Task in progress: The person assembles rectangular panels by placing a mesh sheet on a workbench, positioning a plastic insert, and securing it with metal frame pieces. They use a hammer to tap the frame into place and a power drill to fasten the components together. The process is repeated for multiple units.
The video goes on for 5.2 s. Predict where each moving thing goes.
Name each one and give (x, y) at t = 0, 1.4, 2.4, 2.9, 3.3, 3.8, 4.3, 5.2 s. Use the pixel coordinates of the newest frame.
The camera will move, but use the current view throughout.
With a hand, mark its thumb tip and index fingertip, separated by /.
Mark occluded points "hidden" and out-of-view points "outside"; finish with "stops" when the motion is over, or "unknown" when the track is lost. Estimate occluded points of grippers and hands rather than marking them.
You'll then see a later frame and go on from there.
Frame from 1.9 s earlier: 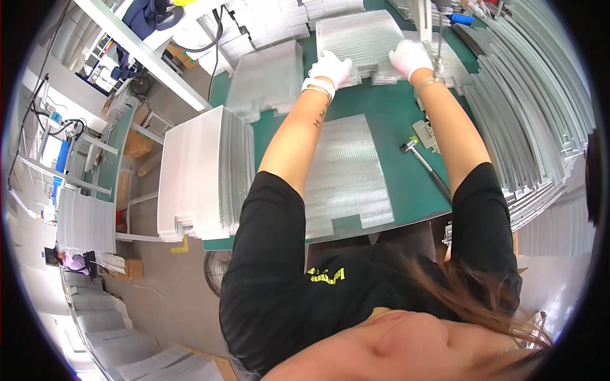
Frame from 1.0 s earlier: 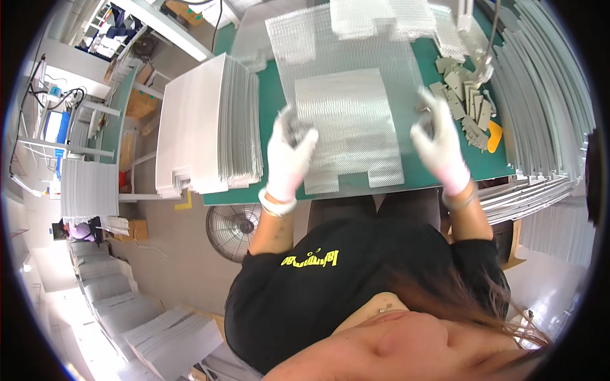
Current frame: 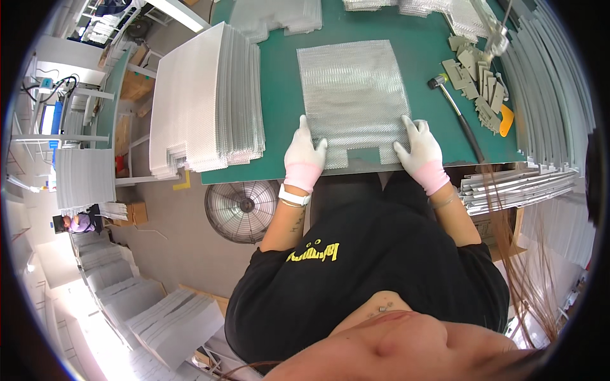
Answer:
fine notched mesh sheet: (274, 13) outside (356, 92) (353, 101) stops
coarse notched mesh sheet: (467, 17) (467, 17) (467, 17) (467, 17) (467, 17) (475, 9) (480, 4) (359, 82)
left hand: (327, 140)/(301, 116) outside (327, 140)/(295, 114) (329, 139)/(302, 116) (328, 141)/(298, 119) (326, 139)/(309, 107) (315, 138)/(290, 104) (327, 137)/(296, 110)
right hand: (398, 143)/(406, 116) (448, 132)/(454, 112) (403, 126)/(423, 91) (397, 128)/(410, 99) (395, 129)/(406, 104) (455, 18)/(459, 21) outside/(486, 1) (421, 138)/(444, 93)

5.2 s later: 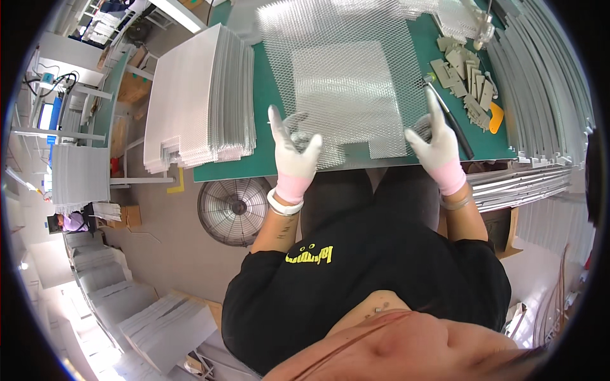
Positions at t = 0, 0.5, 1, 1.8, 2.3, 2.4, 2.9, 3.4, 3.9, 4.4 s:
coarse notched mesh sheet: (345, 76) (346, 98) (348, 99) (350, 115) (350, 118) (350, 117) (349, 119) (348, 121) (347, 119) (363, 133)
gray-green plastic insert: hidden hidden hidden (389, 186) (363, 183) (363, 182) (363, 182) (361, 188) (361, 182) (394, 187)
left hand: (316, 133)/(287, 107) (327, 139)/(303, 111) (324, 139)/(314, 101) (336, 180)/(345, 181) (339, 175)/(348, 174) (341, 177)/(348, 176) (343, 181)/(347, 175) (354, 183)/(358, 189) (353, 228)/(356, 216) (390, 175)/(400, 147)
right hand: (409, 134)/(431, 90) (389, 136)/(398, 109) (443, 92)/(448, 80) (401, 190)/(394, 178) (371, 179)/(362, 181) (370, 179)/(363, 182) (368, 180)/(364, 188) (383, 171)/(377, 176) (368, 187)/(359, 184) (406, 175)/(397, 176)

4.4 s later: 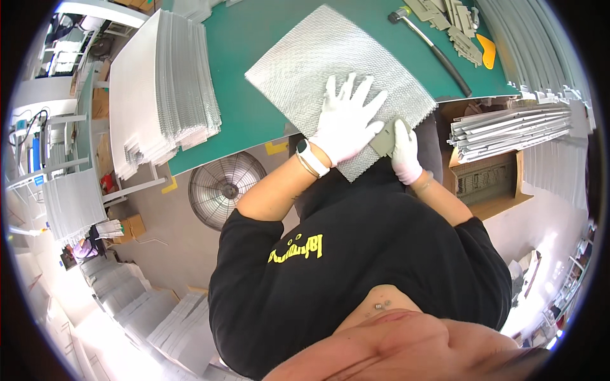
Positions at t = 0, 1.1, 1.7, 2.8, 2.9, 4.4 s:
coarse notched mesh sheet: (338, 84) (317, 39) stops
gray-green plastic insert: (385, 139) (329, 83) stops
aluminum frame strip: hidden hidden (509, 124) (435, 134) (435, 134) (361, 204)
left hand: (378, 126)/(384, 92) (372, 149)/(387, 130) (375, 160)/(379, 150) (374, 173)/(376, 165) (375, 175)/(379, 168) (311, 159)/(279, 142)
right hand: (397, 123)/(386, 126) (468, 138)/(466, 133) (464, 139)/(460, 135) (435, 128)/(431, 134) (434, 126)/(431, 132) (391, 16)/(381, 23)

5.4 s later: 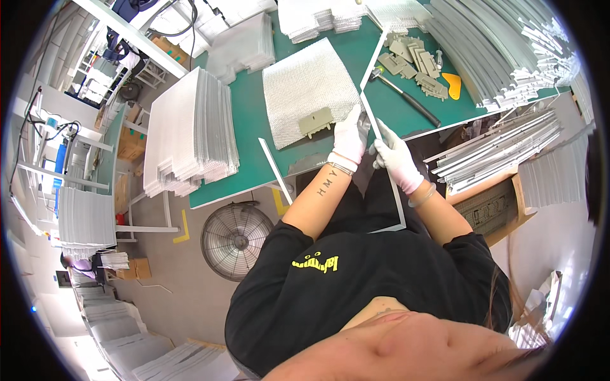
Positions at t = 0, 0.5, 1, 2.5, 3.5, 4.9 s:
coarse notched mesh sheet: (309, 91) (309, 90) (308, 91) (285, 84) (249, 13) (278, 55)
gray-green plastic insert: (315, 121) (316, 120) (315, 122) (318, 146) (288, 83) (295, 112)
aluminum frame strip: (381, 230) (392, 187) (392, 192) (372, 229) (310, 142) (301, 131)
left hand: (354, 107)/(360, 103) (355, 104)/(360, 100) (349, 104)/(354, 102) (261, 184)/(222, 162) (239, 111)/(228, 102) (218, 104)/(210, 99)
right hand: (376, 141)/(375, 121) (378, 147)/(377, 126) (375, 150)/(375, 128) (372, 115)/(360, 99) (345, 55)/(338, 39) (348, 34)/(348, 32)

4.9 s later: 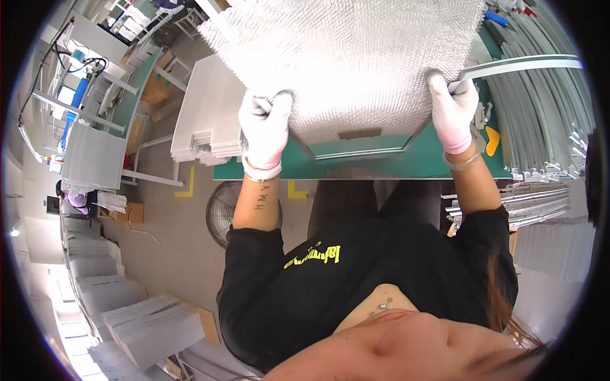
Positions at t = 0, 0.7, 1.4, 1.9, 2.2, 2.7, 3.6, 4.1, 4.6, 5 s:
coarse notched mesh sheet: (355, 65) (358, 100) (377, 212) (375, 201) (356, 102) (354, 96) (373, 219) stops
gray-green plastic insert: (360, 134) (358, 149) (365, 151) (362, 146) (356, 141) (354, 138) (359, 154) stops
aluminum frame strip: (360, 153) (358, 153) (362, 144) (360, 140) (357, 144) (354, 141) (359, 147) (396, 141) (383, 143) (362, 149)
left hand: (284, 97)/(276, 89) (304, 122)/(296, 104) (349, 195)/(363, 169) (349, 170)/(356, 164) (296, 111)/(282, 102) (292, 92)/(280, 90) (309, 167)/(323, 162) (382, 166)/(394, 152) (368, 155)/(373, 153) (370, 150)/(371, 147)
right hand: (430, 76)/(431, 72) (416, 98)/(412, 83) (462, 239)/(457, 218) (459, 221)/(459, 199) (396, 115)/(441, 78) (434, 78)/(433, 67) (446, 231)/(461, 226) (446, 241)/(465, 227) (445, 240)/(462, 225) (452, 242)/(463, 227)

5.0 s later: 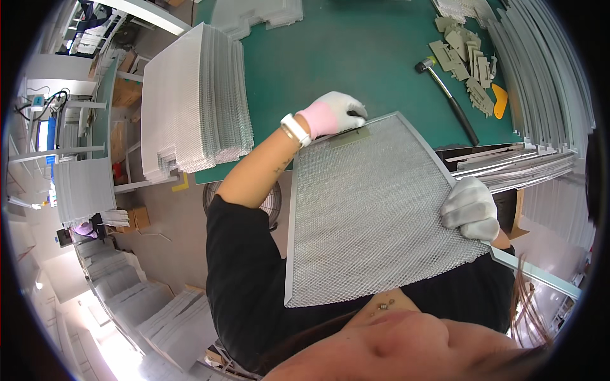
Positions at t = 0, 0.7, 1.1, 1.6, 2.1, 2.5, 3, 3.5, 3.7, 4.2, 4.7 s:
coarse notched mesh sheet: (372, 211) (370, 203) (358, 109) (347, 90) (333, 107) (325, 135) (315, 112) (300, 111) (298, 112) (301, 117) (304, 135)
gray-green plastic insert: (349, 137) (348, 135) (347, 133) (344, 131) (342, 146) (333, 158) (320, 158) (315, 157) (315, 157) (320, 156) (312, 166)
aluminum frame strip: (351, 129) (349, 129) (525, 52) (349, 134) (342, 150) (334, 162) (321, 162) (316, 161) (317, 160) (321, 160) (313, 170)
left hand: (361, 122)/(361, 117) (316, 145)/(345, 128) (260, 161)/(249, 151) (239, 123)/(231, 114) (247, 117)/(239, 107) (265, 130)/(243, 107) (244, 92)/(179, 96) (222, 101)/(191, 89) (228, 96)/(196, 82) (228, 103)/(205, 95) (238, 113)/(212, 104)
right hand: (460, 241)/(474, 224) (470, 213)/(472, 198) (472, 69)/(450, 48) (436, 52)/outside (457, 58)/(396, 34) (392, 79)/(328, 79) (372, 61)/(297, 55) (368, 58)/(303, 47) (371, 60)/(303, 49) (325, 64)/(287, 48) (244, 117)/(252, 92)

